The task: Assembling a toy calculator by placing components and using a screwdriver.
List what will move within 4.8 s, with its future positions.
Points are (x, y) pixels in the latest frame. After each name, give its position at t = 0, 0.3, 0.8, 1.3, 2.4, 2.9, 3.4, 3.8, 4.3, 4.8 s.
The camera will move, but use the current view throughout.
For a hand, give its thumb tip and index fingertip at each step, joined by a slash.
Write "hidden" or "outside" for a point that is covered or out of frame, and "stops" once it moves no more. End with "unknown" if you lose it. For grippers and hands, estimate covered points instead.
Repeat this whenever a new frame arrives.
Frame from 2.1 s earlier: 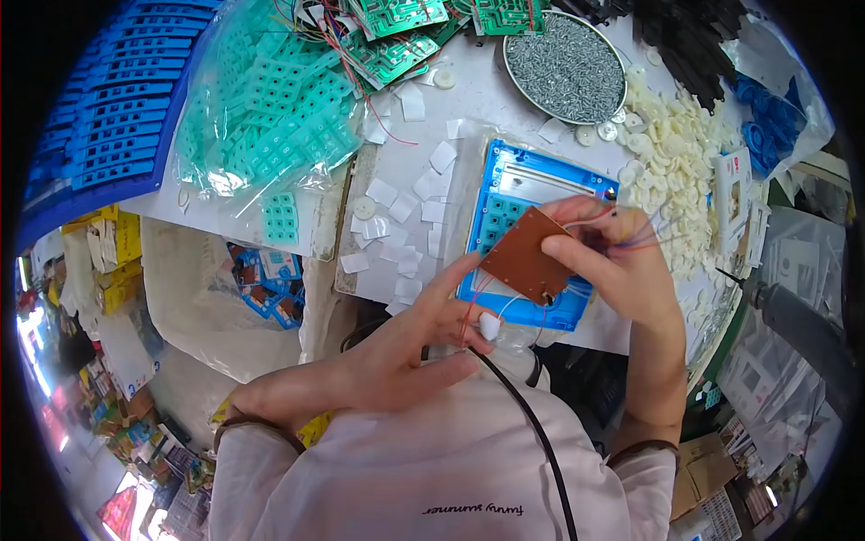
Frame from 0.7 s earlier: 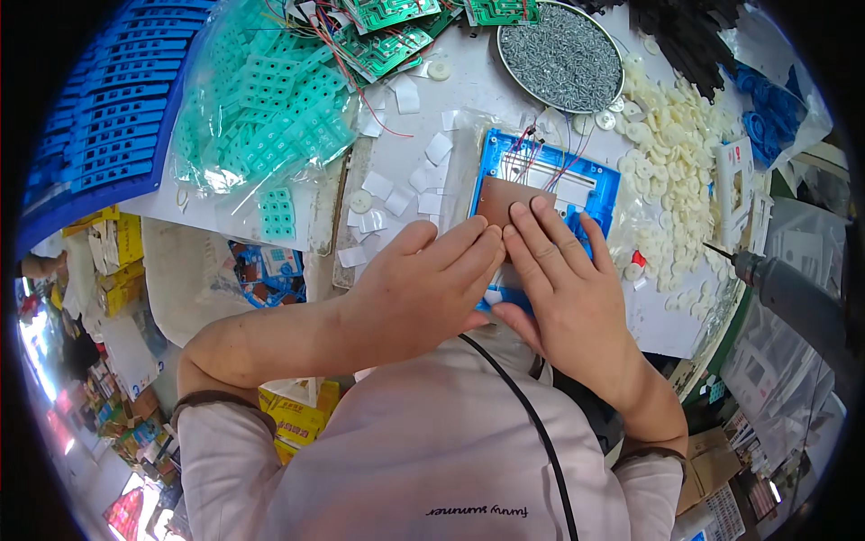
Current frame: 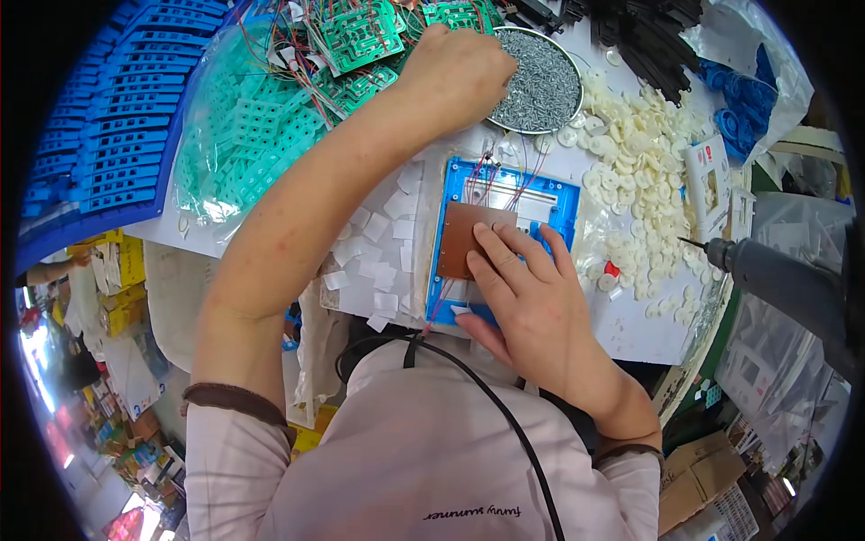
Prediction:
gray electric screwdriver: (789, 277) (789, 277) (728, 204) (727, 340) (680, 274) (650, 265) (693, 314) (699, 338) (656, 309) (615, 345)
left hand: (499, 83)/(494, 78) (515, 51)/(495, 54) (538, 47)/(517, 46) (521, 267)/(527, 261) (514, 59)/(505, 63) (461, 283)/(464, 280) (472, 275)/(480, 270) (502, 265)/(507, 259) (506, 79)/(499, 85) (521, 96)/(508, 93)

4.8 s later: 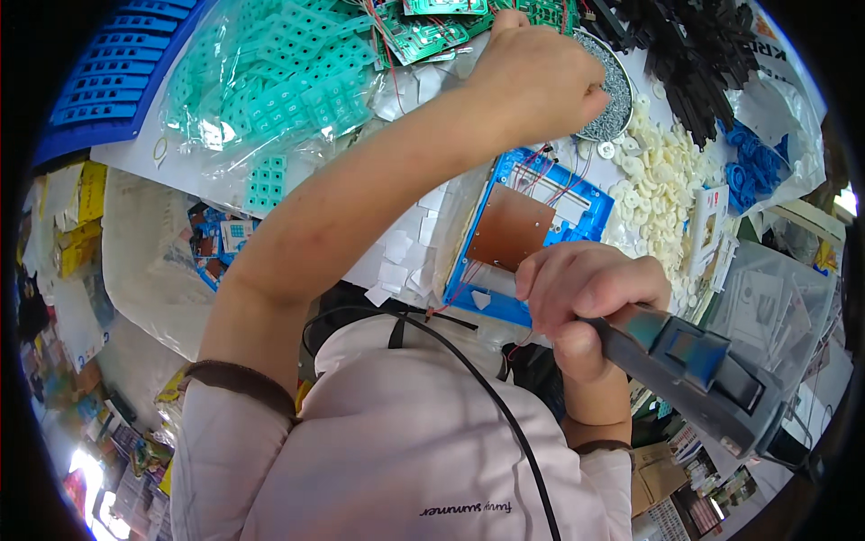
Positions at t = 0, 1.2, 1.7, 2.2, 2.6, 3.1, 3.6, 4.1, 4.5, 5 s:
gray electric screwdriver: (662, 356) (684, 293) (665, 294) (769, 238) (780, 289) stops
small white backing paper: (481, 299) (481, 299) (481, 299) (490, 299) (498, 259) (502, 264) (508, 259) (511, 250) (507, 261) (507, 265)
left hand: (584, 101)/(569, 93) (469, 280)/(474, 260) (473, 275)/(471, 261) (468, 302)/(474, 291) (487, 252)/(482, 254) (475, 274)/(482, 267) (490, 266)/(496, 248) (492, 258)/(493, 250) (486, 260)/(488, 254) (488, 274)/(487, 259)
right hand: (535, 343)/(585, 300) (569, 256)/(615, 208) (485, 238)/(542, 201) (760, 255)/(813, 229) (504, 278)/(521, 245) (509, 278)/(511, 253) (509, 266)/(517, 232) (514, 266)/(518, 240) (512, 264)/(515, 252) (512, 267)/(516, 258)

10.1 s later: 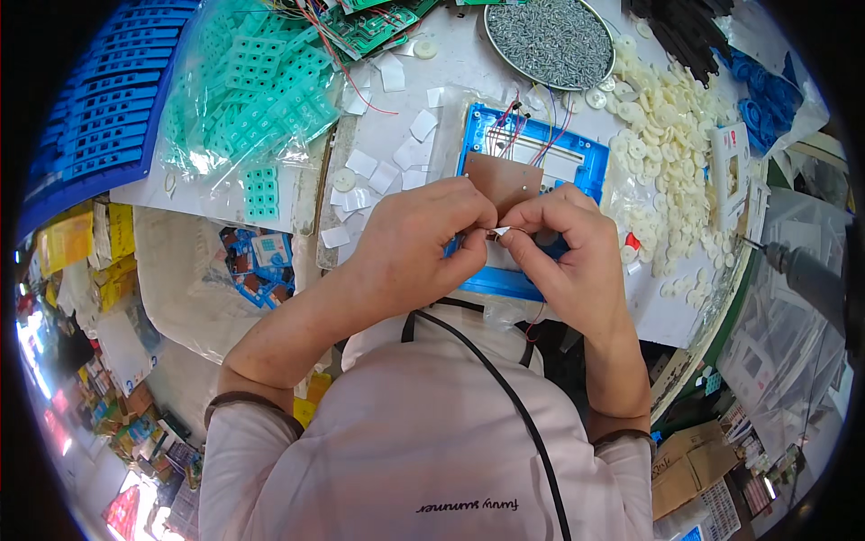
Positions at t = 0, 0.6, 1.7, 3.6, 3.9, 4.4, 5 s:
small white backing paper: (501, 231) (502, 232) (480, 239) (487, 253) (355, 197) hidden hidden
left hand: (476, 238)/(479, 228) (476, 239)/(476, 229) (468, 236)/(478, 235) (464, 251)/(484, 224) (388, 222)/(373, 180) (405, 239)/(398, 242) (517, 270)/(511, 264)
right hand: (509, 236)/(514, 228) (509, 235)/(514, 228) (493, 268)/(493, 254) (492, 305)/(493, 257) (494, 304)/(493, 261) (482, 300)/(480, 243) (536, 279)/(545, 237)

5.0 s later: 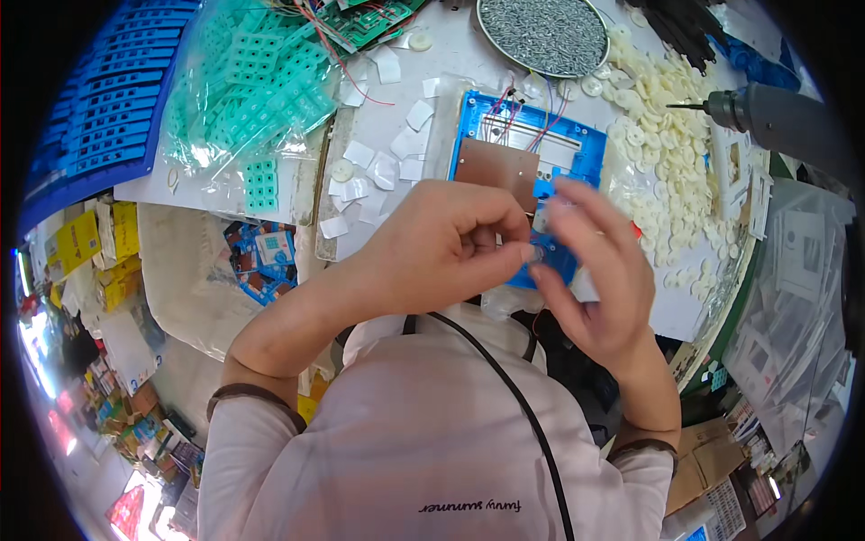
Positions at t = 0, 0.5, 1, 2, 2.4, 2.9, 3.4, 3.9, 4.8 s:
left hand: (515, 256)/(509, 250) (446, 283)/(472, 248) (437, 283)/(472, 248) (456, 299)/(487, 288) (459, 294)/(484, 291) (486, 304)/(535, 292) (496, 309)/(531, 289) (502, 161)/(500, 142) (508, 102)/(490, 95)
right hand: (534, 265)/(541, 220) (534, 286)/(538, 257) (539, 290)/(553, 281) (533, 292)/(552, 276) (530, 301)/(546, 284) (551, 293)/(547, 280) (553, 292)/(552, 280) (539, 135)/(553, 139) (496, 259)/(511, 201)

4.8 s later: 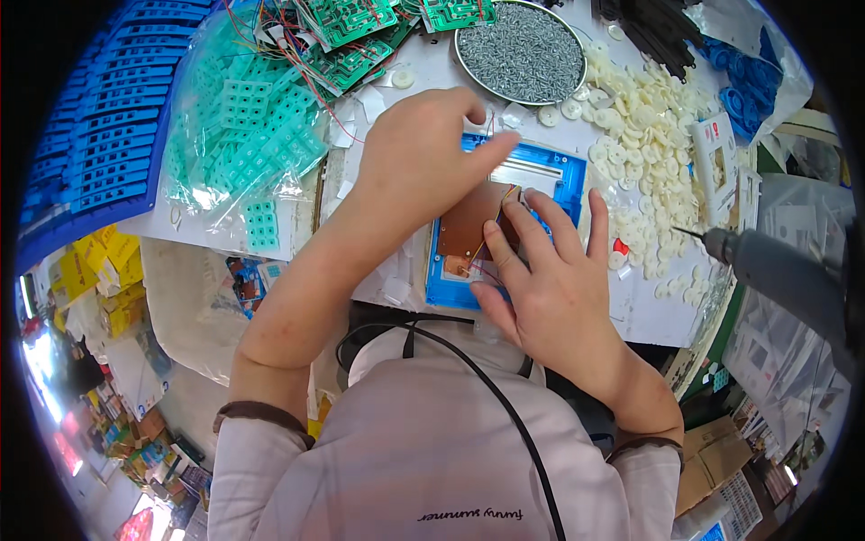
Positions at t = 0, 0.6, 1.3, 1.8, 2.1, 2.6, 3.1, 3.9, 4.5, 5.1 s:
left hand: (488, 134)/(471, 128) (517, 176)/(525, 163) (518, 187)/(519, 180) (523, 193)/(514, 189) (518, 201)/(515, 193) (515, 210)/(522, 198) (512, 181)/(505, 174) (518, 182)/(508, 179) (511, 188)/(506, 181) (516, 174)/(529, 160)
right hand: (485, 287)/(497, 231) (551, 186)/(554, 169) (532, 249)/(532, 234) (529, 249)/(526, 224) (531, 252)/(528, 228) (549, 247)/(547, 220) (540, 218)/(545, 209) (541, 248)/(534, 214) (538, 245)/(531, 211) (537, 238)/(529, 193)

